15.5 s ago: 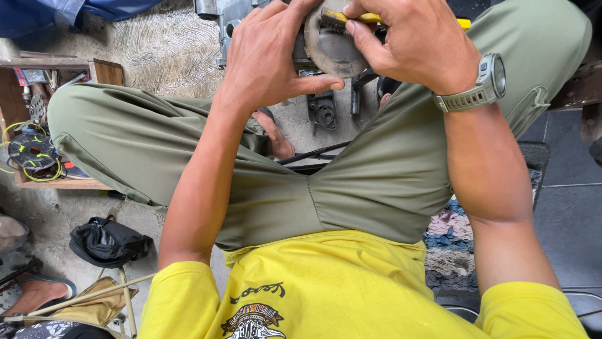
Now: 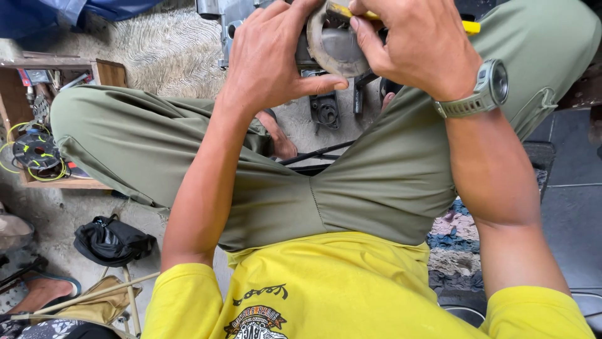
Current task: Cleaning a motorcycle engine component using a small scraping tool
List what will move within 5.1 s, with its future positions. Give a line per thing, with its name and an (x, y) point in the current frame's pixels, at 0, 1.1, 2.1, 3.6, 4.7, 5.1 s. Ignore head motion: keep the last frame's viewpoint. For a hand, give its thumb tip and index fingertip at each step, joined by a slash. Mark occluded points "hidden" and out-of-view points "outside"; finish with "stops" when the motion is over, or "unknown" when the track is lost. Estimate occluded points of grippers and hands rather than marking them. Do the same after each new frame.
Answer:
yellow-handled scraping tool: (403, 18) (400, 23) outside outside outside outside
flat metal ring plate: (341, 37) (341, 37) (340, 35) (342, 35) (338, 33) (322, 35)
left hand: (350, 85)/(321, 0) (342, 88)/outside (336, 87)/outside (341, 84)/outside (335, 81)/(315, 15) (319, 83)/(296, 18)
right hand: (355, 21)/(360, 10) (351, 29)/(360, 28) outside (387, 4)/(395, 1) (378, 9)/(383, 19) (369, 17)/(372, 26)

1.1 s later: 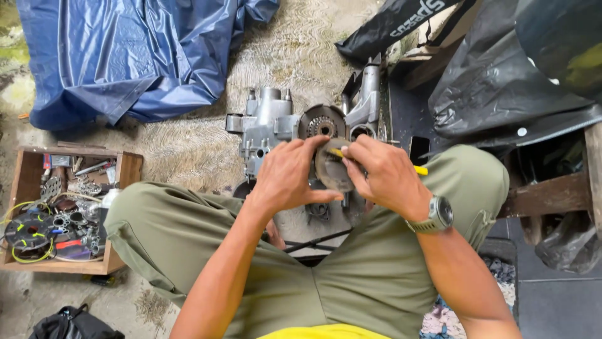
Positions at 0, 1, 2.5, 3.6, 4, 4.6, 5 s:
yellow-handled scraping tool: (378, 161) (406, 124) (395, 125) (389, 130) (382, 134) (380, 136) (381, 141)
flat metal ring plate: (338, 165) (337, 164) (339, 163) (335, 161) (323, 161) (328, 157) (327, 156)
left hand: (338, 199)/(326, 138) (334, 198)/(324, 139) (338, 196)/(325, 140) (333, 193)/(319, 149) (321, 193)/(306, 150) (326, 188)/(313, 145) (327, 187)/(311, 146)
right hand: (345, 162)/(351, 161) (367, 132)/(370, 134) (368, 145)/(373, 144) (362, 149)/(366, 154) (356, 153)/(358, 158) (356, 154)/(359, 162) (357, 162)/(359, 165)

